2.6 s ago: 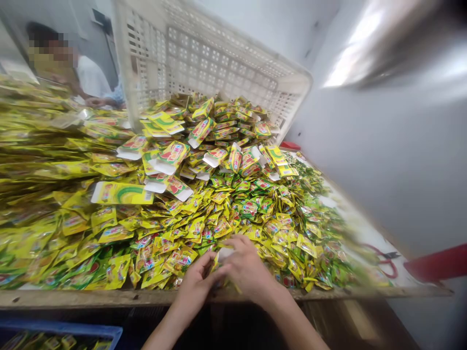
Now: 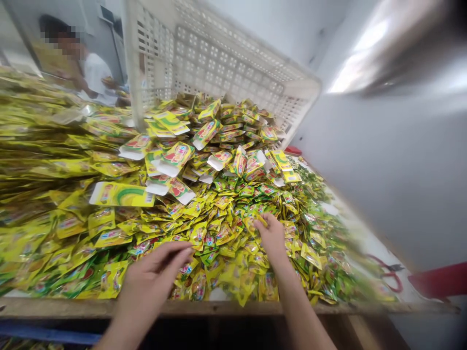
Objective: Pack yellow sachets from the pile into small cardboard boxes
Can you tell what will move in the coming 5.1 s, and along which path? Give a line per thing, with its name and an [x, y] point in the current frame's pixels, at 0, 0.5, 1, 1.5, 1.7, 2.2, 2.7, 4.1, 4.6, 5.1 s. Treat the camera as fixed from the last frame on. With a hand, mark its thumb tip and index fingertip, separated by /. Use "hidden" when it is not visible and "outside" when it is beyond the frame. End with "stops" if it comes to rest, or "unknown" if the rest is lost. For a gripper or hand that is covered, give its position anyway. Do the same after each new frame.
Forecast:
small yellow cardboard box: [123, 194] [123, 194] [172, 225] [224, 257] [238, 254] [231, 270] [228, 279] hidden hidden hidden
bunch of yellow sachets: [260, 225] [235, 268] [247, 261] [260, 253] [266, 250] [246, 268] hidden hidden hidden hidden
bunch of yellow sachets: hidden hidden hidden hidden hidden hidden hidden [286, 225] [276, 231] [267, 218]
left hand: [188, 251]/[186, 243] [235, 276]/[238, 261] unknown
right hand: [253, 220]/[254, 218] [238, 271]/[233, 255] unknown

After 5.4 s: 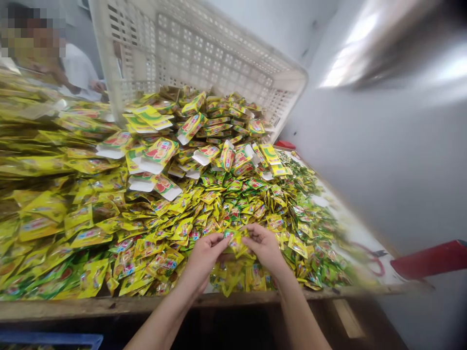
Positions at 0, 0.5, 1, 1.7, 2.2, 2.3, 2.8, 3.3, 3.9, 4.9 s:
small yellow cardboard box: [157, 155] [157, 155] [156, 153] [220, 268] [226, 267] [222, 269] [218, 268] [219, 269] [213, 270] [213, 268]
bunch of yellow sachets: [237, 240] [228, 245] [231, 259] [235, 252] [234, 267] [232, 264] hidden hidden hidden hidden
left hand: [232, 238]/[234, 237] [229, 249]/[227, 239] [161, 159]/[146, 159] [227, 262]/[221, 238] [230, 278]/[235, 260] [227, 278]/[231, 258] [217, 272]/[222, 255] [214, 258]/[220, 250] [211, 255]/[213, 243] [218, 265]/[216, 250]
right hand: [244, 237]/[244, 234] [228, 247]/[231, 238] [223, 259]/[226, 255] [231, 251]/[228, 245] [239, 276]/[231, 271] [236, 266]/[229, 266] [233, 260]/[231, 255] [228, 256]/[224, 254] [219, 253]/[218, 252] [222, 260]/[220, 263]

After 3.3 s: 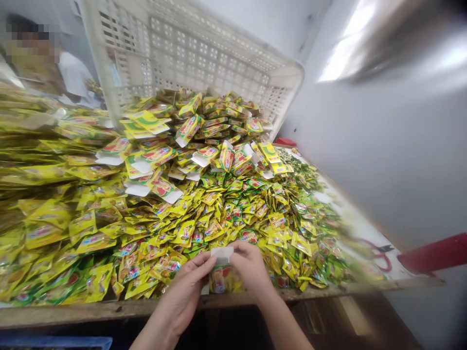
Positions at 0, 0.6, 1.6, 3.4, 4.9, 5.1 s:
small yellow cardboard box: [154, 157] [154, 157] [154, 157] [154, 157] [166, 242] [219, 265]
bunch of yellow sachets: hidden hidden hidden [229, 254] [235, 263] [241, 245]
left hand: [216, 258]/[221, 249] [213, 255]/[214, 243] [220, 264]/[218, 250] [161, 321]/[162, 315] [185, 244]/[180, 229] [221, 268]/[222, 252]
right hand: [230, 256]/[225, 254] [220, 253]/[220, 251] [224, 260]/[222, 263] [224, 264]/[222, 259] [239, 258]/[240, 252] [238, 249]/[240, 240]

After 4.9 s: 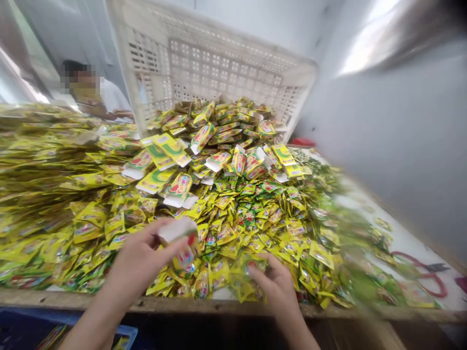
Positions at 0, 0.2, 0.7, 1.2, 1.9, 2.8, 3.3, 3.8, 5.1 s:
small yellow cardboard box: [181, 245] [231, 271] [226, 276] [221, 275] [222, 279] [222, 276] hidden hidden hidden
small yellow cardboard box: hidden [182, 211] [182, 211] [182, 211] [182, 211] [182, 211] [182, 211] [182, 211] [225, 248]
bunch of yellow sachets: [248, 270] [253, 252] [233, 268] hidden hidden hidden hidden hidden hidden
bunch of yellow-green sachets: hidden hidden hidden hidden hidden [259, 225] [259, 244] [246, 267] [260, 243]
left hand: [199, 248]/[195, 232] [234, 274]/[234, 257] [235, 283]/[236, 264] [225, 279]/[228, 261] [217, 268]/[219, 259] [227, 283]/[237, 269] unknown
right hand: [252, 265]/[253, 258] [251, 256]/[252, 246] [233, 280]/[230, 276] [229, 269]/[228, 274] [229, 264]/[225, 262] [251, 224]/[251, 223] [259, 240]/[261, 233] [247, 268]/[247, 258] [261, 245]/[259, 237]

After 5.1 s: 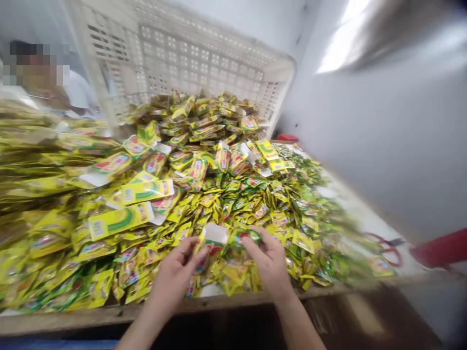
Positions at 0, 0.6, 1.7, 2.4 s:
small yellow cardboard box: [209, 247] [215, 269] [211, 272] [209, 279]
bunch of yellow-green sachets: [244, 238] [223, 256] [213, 267] hidden
left hand: [204, 248]/[202, 240] [215, 268]/[219, 259] [218, 273]/[219, 254] [205, 271]/[213, 259]
right hand: [245, 240]/[243, 233] [227, 254]/[221, 249] [214, 267]/[214, 270] [221, 271]/[215, 268]

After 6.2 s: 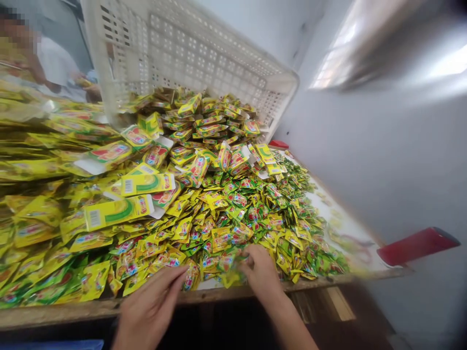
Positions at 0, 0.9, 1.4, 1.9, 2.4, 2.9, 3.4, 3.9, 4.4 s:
small yellow cardboard box: [117, 211] [117, 211] [117, 211] [117, 211] [112, 210] [160, 233] [211, 268] [211, 269] [207, 270]
bunch of yellow-green sachets: [238, 261] [223, 234] [223, 242] [214, 271] [229, 274] [242, 247] [227, 256] [217, 259] hidden
left hand: [181, 279]/[184, 267] [222, 249]/[224, 234] [210, 242]/[212, 246] [218, 277]/[218, 266] [121, 224]/[136, 206] [176, 251]/[176, 239] [213, 272]/[214, 260] [213, 272]/[216, 261] [213, 271]/[218, 261]
right hand: [245, 265]/[243, 259] [224, 241]/[223, 223] [228, 247]/[238, 247] [218, 274]/[217, 267] [227, 281]/[228, 276] [240, 249]/[240, 248] [235, 263]/[226, 259] [225, 262]/[214, 257] [210, 264]/[205, 263]

